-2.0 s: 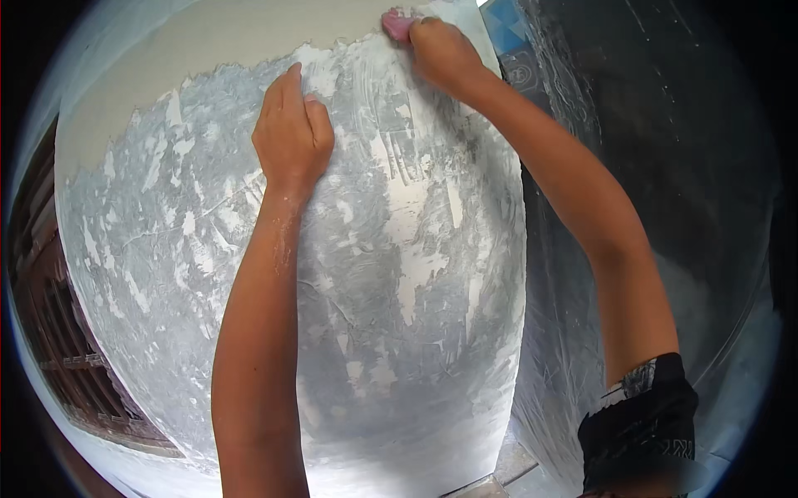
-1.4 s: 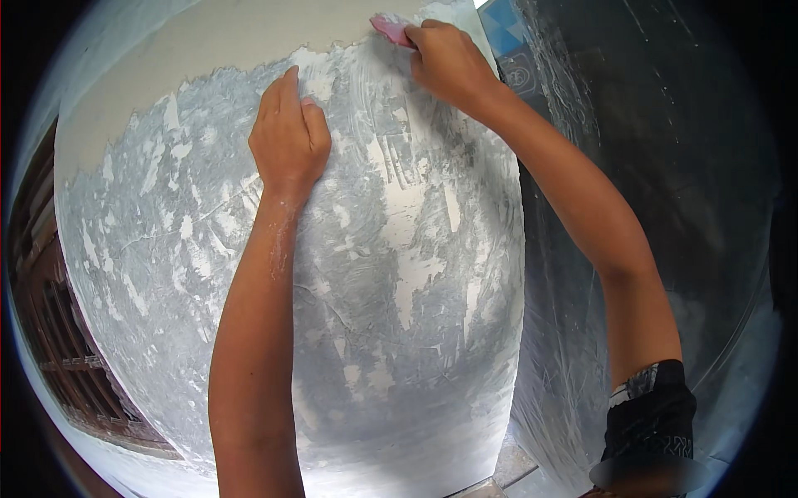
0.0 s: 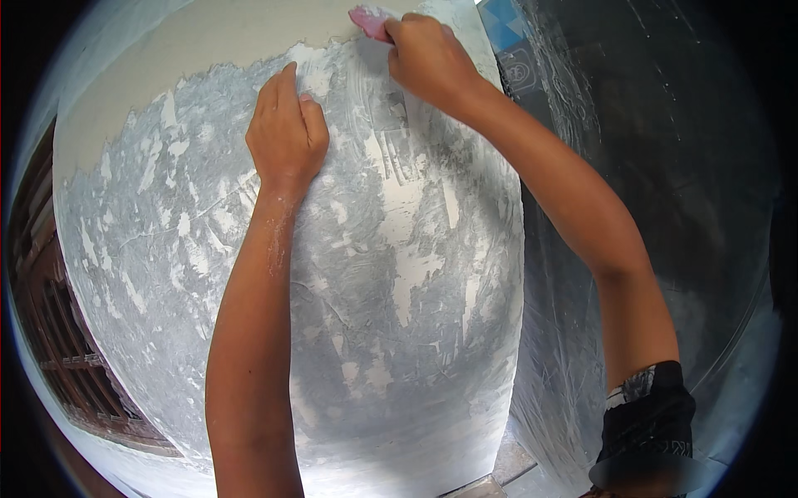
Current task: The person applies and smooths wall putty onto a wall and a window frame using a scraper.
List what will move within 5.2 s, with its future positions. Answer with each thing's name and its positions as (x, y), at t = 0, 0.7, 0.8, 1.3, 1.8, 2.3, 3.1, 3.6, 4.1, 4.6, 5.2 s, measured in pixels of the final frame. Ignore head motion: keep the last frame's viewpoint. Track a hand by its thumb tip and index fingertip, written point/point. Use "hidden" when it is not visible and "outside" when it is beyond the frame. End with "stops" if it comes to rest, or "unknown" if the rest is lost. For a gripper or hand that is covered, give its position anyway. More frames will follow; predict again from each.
pink plastic putty scraper: (372, 22) (365, 47) (342, 64) (345, 39) (340, 21) (380, 5) (329, 64) (347, 31) (375, 8) (403, 5) (396, 18)
right hand: (405, 47)/(396, 38) (392, 69)/(381, 61) (376, 86)/(367, 76) (380, 58)/(363, 49) (365, 50)/(342, 38) (400, 22)/(386, 13) (369, 72)/(350, 62) (381, 55)/(361, 44) (393, 26)/(384, 13) (413, 21)/(404, 10) (418, 39)/(411, 29)

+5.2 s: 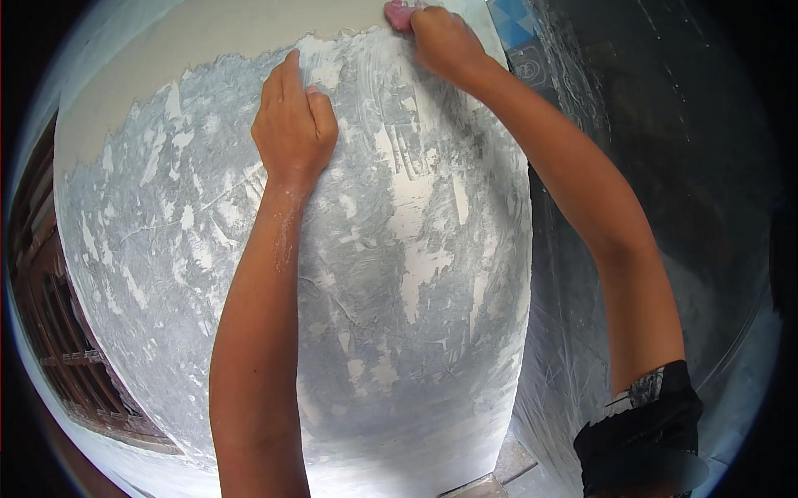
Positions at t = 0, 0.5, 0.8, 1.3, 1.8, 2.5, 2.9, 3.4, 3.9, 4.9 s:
pink plastic putty scraper: (400, 14) (372, 32) (406, 1) (398, 7) (413, 18) (383, 16) (385, 95) (497, 306) (509, 437) outside
right hand: (422, 35)/(415, 25) (401, 57)/(380, 46) outside/(402, 3) (420, 26)/(412, 18) (418, 35)/(425, 33) (405, 42)/(402, 32) (405, 123)/(395, 103) (510, 319)/(500, 330) (515, 445)/(509, 444) outside

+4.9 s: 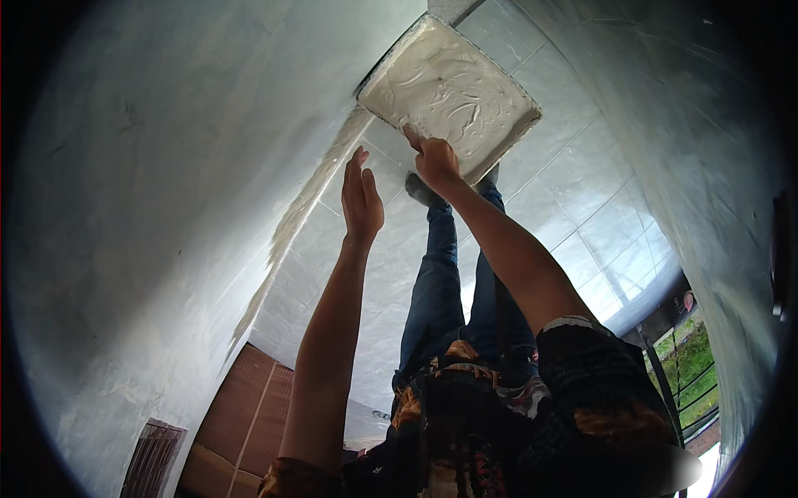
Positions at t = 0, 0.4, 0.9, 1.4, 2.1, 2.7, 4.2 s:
pink plastic putty scraper: (414, 137) (396, 181) (429, 154) (444, 163) (438, 151) (404, 115) (425, 104)
left hand: (364, 171)/(360, 148) (357, 180)/(355, 155) (363, 179)/(364, 155) (352, 176)/(351, 154) (359, 187)/(356, 161) (368, 191)/(364, 165) (362, 198)/(357, 174)
right hand: (421, 153)/(417, 145) (405, 191)/(398, 176) (427, 171)/(431, 159) (445, 173)/(440, 176) (459, 160)/(457, 158) (418, 127)/(415, 120) (435, 110)/(434, 104)

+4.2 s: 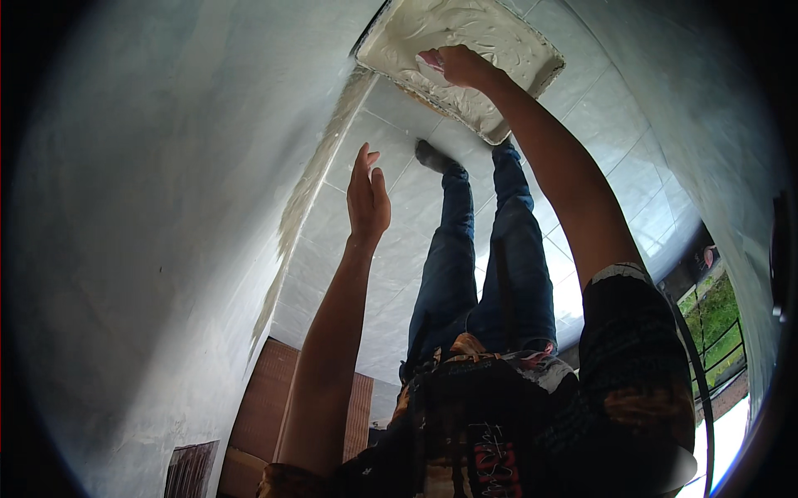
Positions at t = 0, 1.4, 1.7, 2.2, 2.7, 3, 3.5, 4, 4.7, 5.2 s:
pink plastic putty scraper: (430, 61) (420, 66) (426, 71) outside hidden hidden hidden hidden hidden hidden
left hand: (375, 169)/(364, 143) (373, 175)/(362, 151) (358, 178)/(344, 152) (254, 136)/(193, 47) unknown
right hand: (442, 66)/(440, 60) (421, 66)/(422, 63) (429, 65)/(424, 66) outside unknown

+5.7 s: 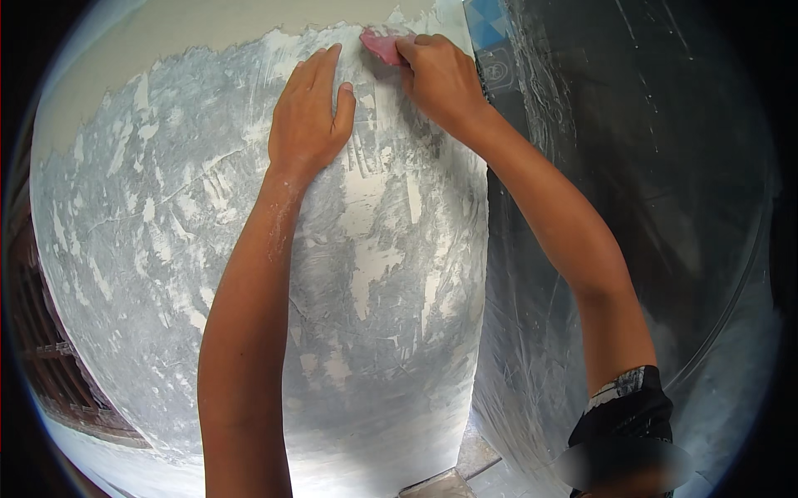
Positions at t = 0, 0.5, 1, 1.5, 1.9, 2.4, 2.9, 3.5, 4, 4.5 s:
pink plastic putty scraper: (384, 45) (397, 14) (428, 1) outside outside outside outside (384, 24) (370, 34) (400, 24)
right hand: (405, 60)/(406, 56) (417, 33)/(414, 27) (437, 17)/(434, 12) outside/(453, 7) outside/(435, 4) outside/(440, 5) outside/(443, 8) (403, 46)/(403, 40) (393, 47)/(393, 41) (421, 50)/(420, 43)

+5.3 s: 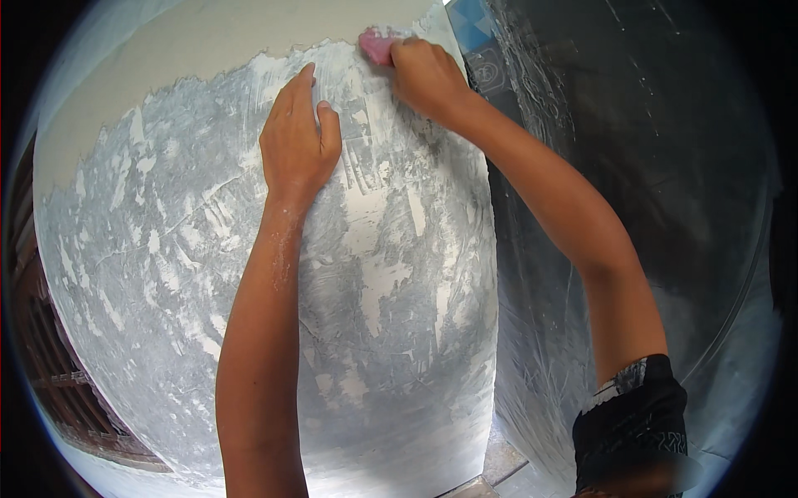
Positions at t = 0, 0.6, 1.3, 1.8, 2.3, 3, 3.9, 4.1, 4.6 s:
pink plastic putty scraper: (380, 45) (401, 10) (406, 21) (381, 40) (386, 49) (420, 6) (425, 4) (379, 46) (366, 45)
left hand: (320, 105)/(310, 72) (328, 103)/(318, 69) (332, 103)/(322, 69) (322, 107)/(314, 74) (328, 106)/(320, 71) (341, 103)/(333, 69) unknown
right hand: (403, 67)/(393, 62) (419, 38)/(415, 31) (427, 46)/(424, 43) (398, 61)/(398, 53) (413, 66)/(397, 57) (418, 5)/(434, 15) (439, 19)/(442, 20) (405, 65)/(389, 56) (390, 69)/(386, 61)

